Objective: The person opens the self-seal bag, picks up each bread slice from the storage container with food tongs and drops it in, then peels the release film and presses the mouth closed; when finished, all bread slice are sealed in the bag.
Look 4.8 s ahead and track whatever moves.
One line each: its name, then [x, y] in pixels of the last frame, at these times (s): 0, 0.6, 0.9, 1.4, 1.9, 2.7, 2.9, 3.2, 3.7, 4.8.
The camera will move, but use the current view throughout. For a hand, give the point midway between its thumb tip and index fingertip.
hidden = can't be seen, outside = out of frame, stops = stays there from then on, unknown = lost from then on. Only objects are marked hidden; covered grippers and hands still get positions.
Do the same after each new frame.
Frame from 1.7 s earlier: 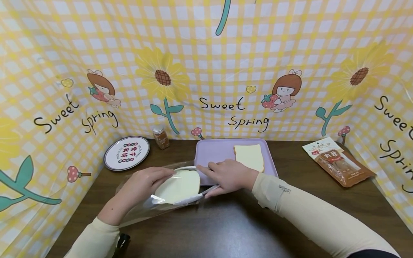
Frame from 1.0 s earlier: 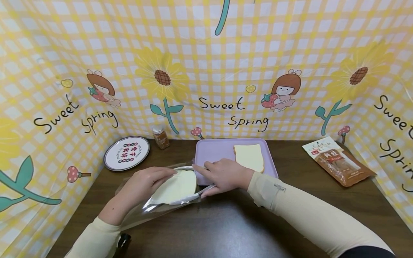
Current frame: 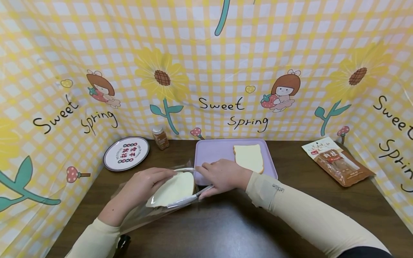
white bread slice: [172, 189] [174, 189] [176, 185] [175, 189] [172, 191] [170, 193] [168, 193] [167, 193] [165, 196] [167, 197]
white-tipped food tongs: [198, 183] [201, 182] [202, 180] [200, 183] [198, 184] [194, 185] [193, 185] [192, 185] [190, 187] [192, 189]
right hand: [192, 181] [194, 180] [195, 178] [195, 181] [193, 183] [188, 183] [187, 183] [186, 184] stops

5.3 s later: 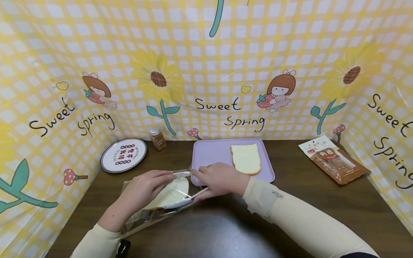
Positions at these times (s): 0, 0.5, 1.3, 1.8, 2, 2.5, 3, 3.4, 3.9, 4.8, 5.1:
white-tipped food tongs: [192, 187] [197, 187] [217, 172] [241, 149] [247, 149] [255, 155] [251, 170] [255, 172] [256, 172] [256, 169] [257, 169]
right hand: [186, 184] [193, 184] [213, 169] [234, 149] [241, 148] [251, 154] [246, 168] [251, 172] [252, 171] [251, 168] [251, 167]

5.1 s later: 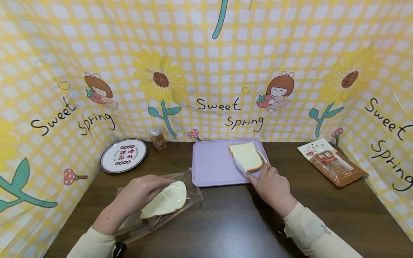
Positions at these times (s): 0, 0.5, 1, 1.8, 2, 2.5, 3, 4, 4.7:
white bread slice: [247, 157] [246, 156] [238, 153] [224, 152] [220, 154] [218, 168] [214, 184] [203, 195] [194, 199]
white-tipped food tongs: [257, 170] [258, 168] [255, 166] [249, 165] [248, 167] [248, 173] [242, 180] [230, 186] [223, 190]
right hand: [251, 169] [253, 170] [250, 168] [243, 166] [242, 166] [242, 173] [235, 180] [223, 185] [217, 190]

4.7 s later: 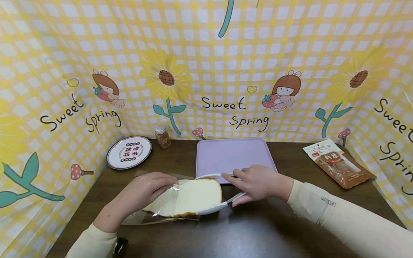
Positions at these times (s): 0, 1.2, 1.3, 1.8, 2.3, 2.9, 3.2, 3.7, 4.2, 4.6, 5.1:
white bread slice: [198, 196] [194, 197] [193, 197] [190, 196] [187, 195] [183, 194] [180, 194] [176, 194] [172, 193] [170, 194] [168, 195]
white-tipped food tongs: [226, 189] [222, 195] [220, 195] [217, 194] [213, 194] [209, 194] [207, 193] [201, 193] [196, 191] [193, 191] [190, 191]
right hand: [221, 188] [217, 194] [216, 195] [212, 194] [209, 194] [204, 193] [203, 193] [197, 192] [192, 190] [190, 189] [186, 189]

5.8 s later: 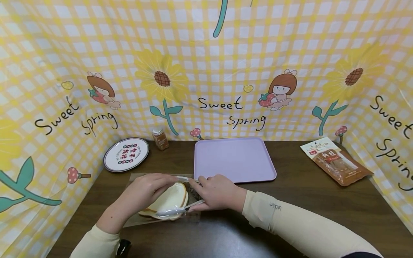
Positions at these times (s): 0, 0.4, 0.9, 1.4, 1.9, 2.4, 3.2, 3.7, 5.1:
white bread slice: [165, 216] [165, 216] [165, 216] [167, 215] [171, 215] [173, 215] [175, 211] stops
white bread slice: [165, 198] [165, 198] [166, 198] [167, 198] [171, 197] [174, 197] stops
white-tipped food tongs: [187, 195] [188, 195] [191, 193] [197, 193] [202, 193] [207, 193] [208, 191] [213, 190] [240, 187]
right hand: [184, 193] [184, 192] [187, 191] [194, 191] [199, 192] [203, 193] [204, 190] [209, 190] [235, 187]

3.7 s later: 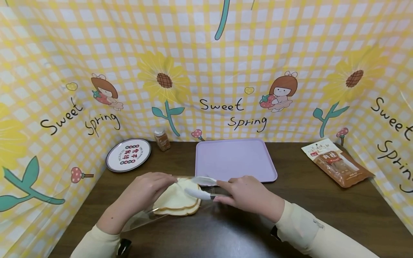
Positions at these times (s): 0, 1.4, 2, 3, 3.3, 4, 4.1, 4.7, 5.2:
white-tipped food tongs: [214, 190] [241, 187] [264, 175] [301, 163] [300, 162] [301, 165] [302, 166] [303, 167] [299, 169]
right hand: [210, 190] [236, 188] [259, 175] [293, 166] [294, 167] [298, 172] [298, 172] [298, 173] [294, 172]

